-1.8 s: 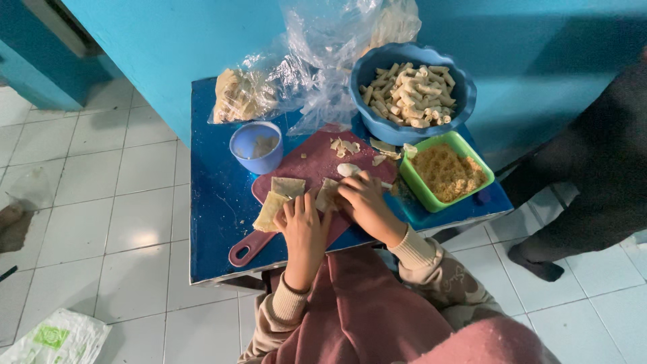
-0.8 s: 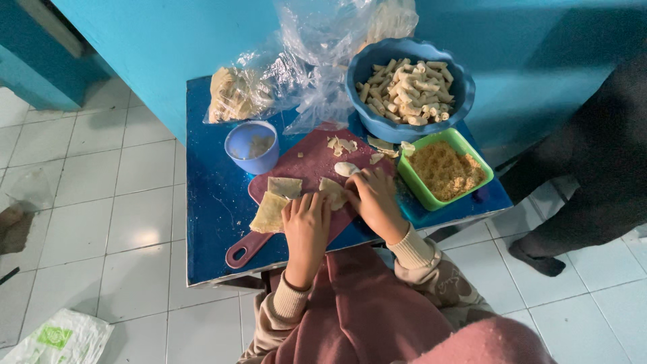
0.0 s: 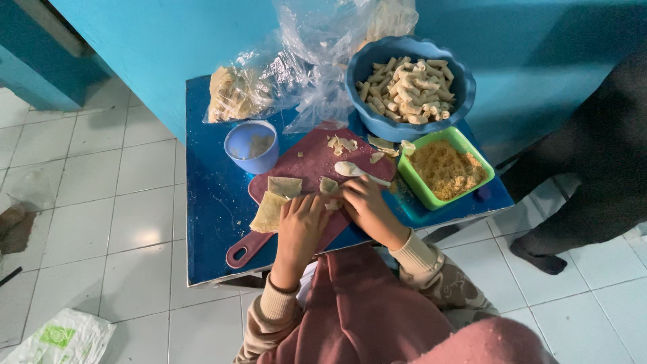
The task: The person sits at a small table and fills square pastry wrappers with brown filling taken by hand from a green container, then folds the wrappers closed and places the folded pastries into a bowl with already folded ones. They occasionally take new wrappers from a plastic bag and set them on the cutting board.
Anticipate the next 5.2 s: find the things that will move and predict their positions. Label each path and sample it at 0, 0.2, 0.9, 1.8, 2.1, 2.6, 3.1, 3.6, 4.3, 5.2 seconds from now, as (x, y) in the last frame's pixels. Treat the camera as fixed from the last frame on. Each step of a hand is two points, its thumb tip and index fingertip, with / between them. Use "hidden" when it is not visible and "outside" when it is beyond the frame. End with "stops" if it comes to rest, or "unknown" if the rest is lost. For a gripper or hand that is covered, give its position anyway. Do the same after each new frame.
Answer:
white plastic spoon: (358, 172) (358, 172) (358, 172) (358, 172) (358, 172) (358, 172) (358, 172) (358, 172) (358, 172) (335, 181)
pale pastry wrapper: (330, 193) (328, 189) (329, 185) (327, 184) (326, 184) (319, 178) (409, 83) hidden hidden hidden
pale pastry wrapper: hidden hidden hidden hidden hidden hidden hidden (289, 207) (276, 205) (331, 193)
left hand: (328, 211)/(324, 200) (326, 207)/(322, 200) (325, 190)/(322, 188) (323, 195)/(323, 182) (322, 197)/(321, 180) (293, 194)/(293, 172) (299, 214)/(288, 196) (289, 204)/(285, 205) (260, 184)/(255, 183) (316, 200)/(309, 194)
right hand: (342, 203)/(333, 193) (335, 210)/(335, 196) (333, 191)/(334, 184) (344, 191)/(335, 176) (336, 196)/(330, 183) (328, 183)/(322, 170) (385, 129)/(388, 94) (321, 214)/(306, 201) (314, 215)/(305, 204) (351, 187)/(336, 177)

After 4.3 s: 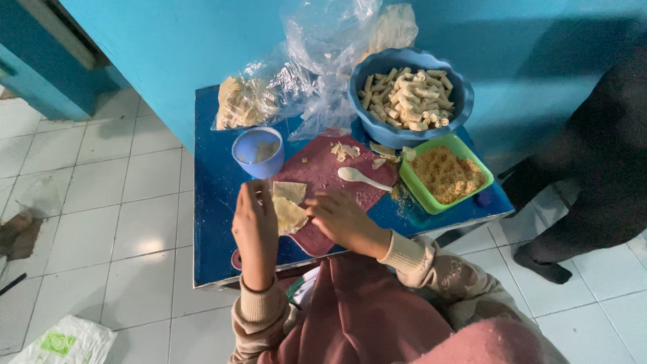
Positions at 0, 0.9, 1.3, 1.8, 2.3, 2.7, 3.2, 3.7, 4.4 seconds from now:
white plastic spoon: (361, 178) (338, 181) (341, 176) (343, 174) (364, 174) stops
pale pastry wrapper: (280, 210) (334, 199) stops
left hand: (265, 189)/(259, 189) (319, 206)/(312, 201) (319, 206)/(312, 199) (321, 207)/(311, 199) (320, 209)/(310, 200) (322, 207)/(311, 192) (319, 206)/(314, 195) (323, 211)/(314, 195) (327, 207)/(315, 197)
right hand: (317, 222)/(308, 211) (354, 194)/(339, 184) (347, 188)/(340, 179) (352, 183)/(346, 177) (380, 187)/(383, 184) (431, 181)/(431, 175) (436, 167)/(439, 173) (334, 190)/(336, 192) (342, 196)/(345, 189)

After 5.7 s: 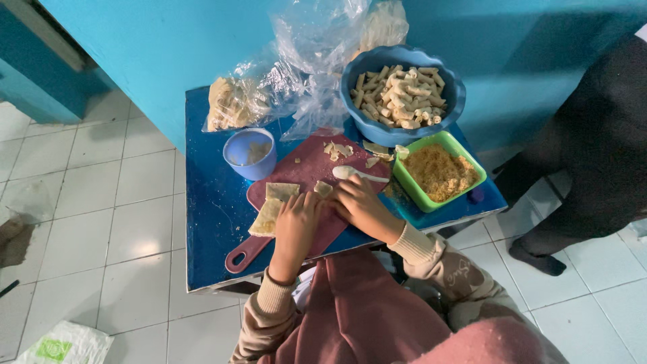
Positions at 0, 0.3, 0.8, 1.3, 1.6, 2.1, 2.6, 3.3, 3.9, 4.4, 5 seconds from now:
left hand: (322, 202)/(316, 200) (319, 198)/(317, 192) (322, 208)/(321, 194) (321, 201)/(318, 188) (315, 200)/(315, 180) (284, 212)/(278, 191) (299, 215)/(286, 201) (294, 210)/(286, 210) (297, 219)/(286, 214) (288, 220)/(286, 213) (285, 216)/(284, 213)
right hand: (330, 207)/(330, 199) (330, 198)/(334, 191) (338, 204)/(328, 192) (332, 198)/(328, 187) (334, 202)/(324, 182) (332, 193)/(327, 184) (326, 190)/(325, 185) (311, 212)/(297, 201) (309, 225)/(297, 211) (310, 224)/(299, 212) (317, 227)/(300, 214)

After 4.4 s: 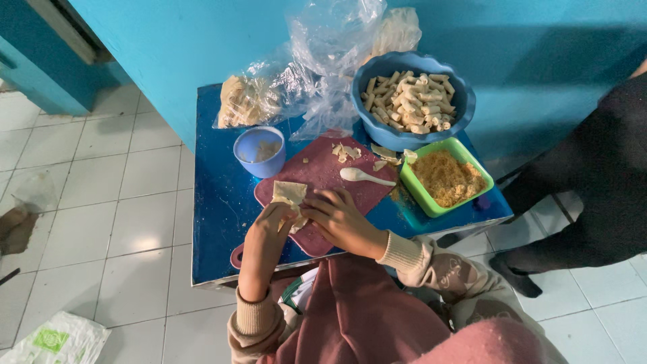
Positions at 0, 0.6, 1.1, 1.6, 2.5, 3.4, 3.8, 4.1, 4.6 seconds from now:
pale pastry wrapper: (295, 218) (296, 218) (268, 205) (313, 192) (331, 194) (340, 202) (330, 202) stops
left hand: (292, 220)/(291, 213) (289, 215)/(288, 212) (252, 197)/(251, 192) (316, 188)/(309, 190) (340, 211)/(337, 202) (321, 210)/(317, 204) (325, 216)/(313, 210) (326, 213)/(315, 209) (329, 214)/(315, 203)
right hand: (314, 225)/(304, 212) (320, 228)/(304, 214) (298, 250)/(288, 222) (379, 177)/(379, 170) (407, 172)/(408, 162) (405, 167)/(408, 167) (335, 210)/(335, 204) (336, 211)/(335, 204) (352, 204)/(345, 194)

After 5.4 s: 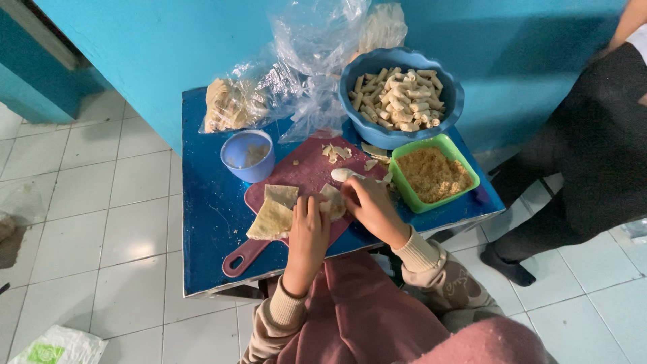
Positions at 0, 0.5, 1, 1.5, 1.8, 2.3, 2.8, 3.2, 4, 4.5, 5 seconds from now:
pale pastry wrapper: (331, 202) (330, 203) (328, 202) (328, 201) (326, 199) (326, 196) (327, 195) (327, 195) (323, 193) (352, 163) (328, 205)
left hand: (325, 211)/(322, 202) (324, 211)/(324, 204) (324, 211)/(319, 206) (321, 220)/(321, 214) (324, 208)/(316, 205) (324, 204)/(320, 197) (324, 208)/(319, 200) (320, 213)/(323, 196) (281, 220)/(275, 192) (299, 214)/(297, 199) (323, 213)/(320, 193)
right hand: (344, 198)/(346, 191) (338, 200)/(340, 192) (336, 211)/(333, 203) (335, 227)/(335, 206) (335, 209)/(338, 203) (335, 206)/(336, 200) (341, 209)/(332, 197) (338, 207)/(333, 196) (337, 197)/(330, 188) (358, 166)/(360, 161) (345, 202)/(328, 201)

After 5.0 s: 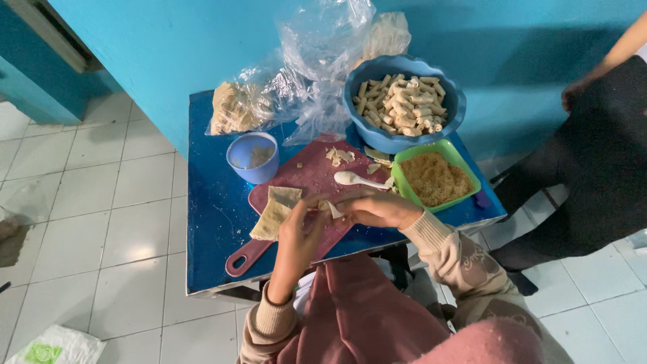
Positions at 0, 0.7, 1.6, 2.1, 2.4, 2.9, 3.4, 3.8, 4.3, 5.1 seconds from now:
pale pastry wrapper: (331, 208) (334, 199) (329, 206) (328, 206) (328, 205) (326, 203) (327, 202) (326, 201) (324, 199) (324, 190)
left hand: (325, 216)/(322, 196) (330, 206)/(324, 196) (329, 221)/(329, 213) (326, 217)/(324, 213) (322, 214)/(321, 204) (323, 216)/(324, 207) (321, 215)/(321, 207) (319, 214)/(319, 199) (315, 209)/(317, 195) (310, 206)/(310, 181)
right hand: (347, 205)/(330, 204) (343, 192)/(339, 188) (340, 220)/(339, 209) (338, 215)/(337, 208) (344, 213)/(337, 205) (341, 211)/(333, 200) (344, 208)/(335, 195) (341, 210)/(332, 196) (333, 200)/(327, 190) (333, 200)/(326, 192)

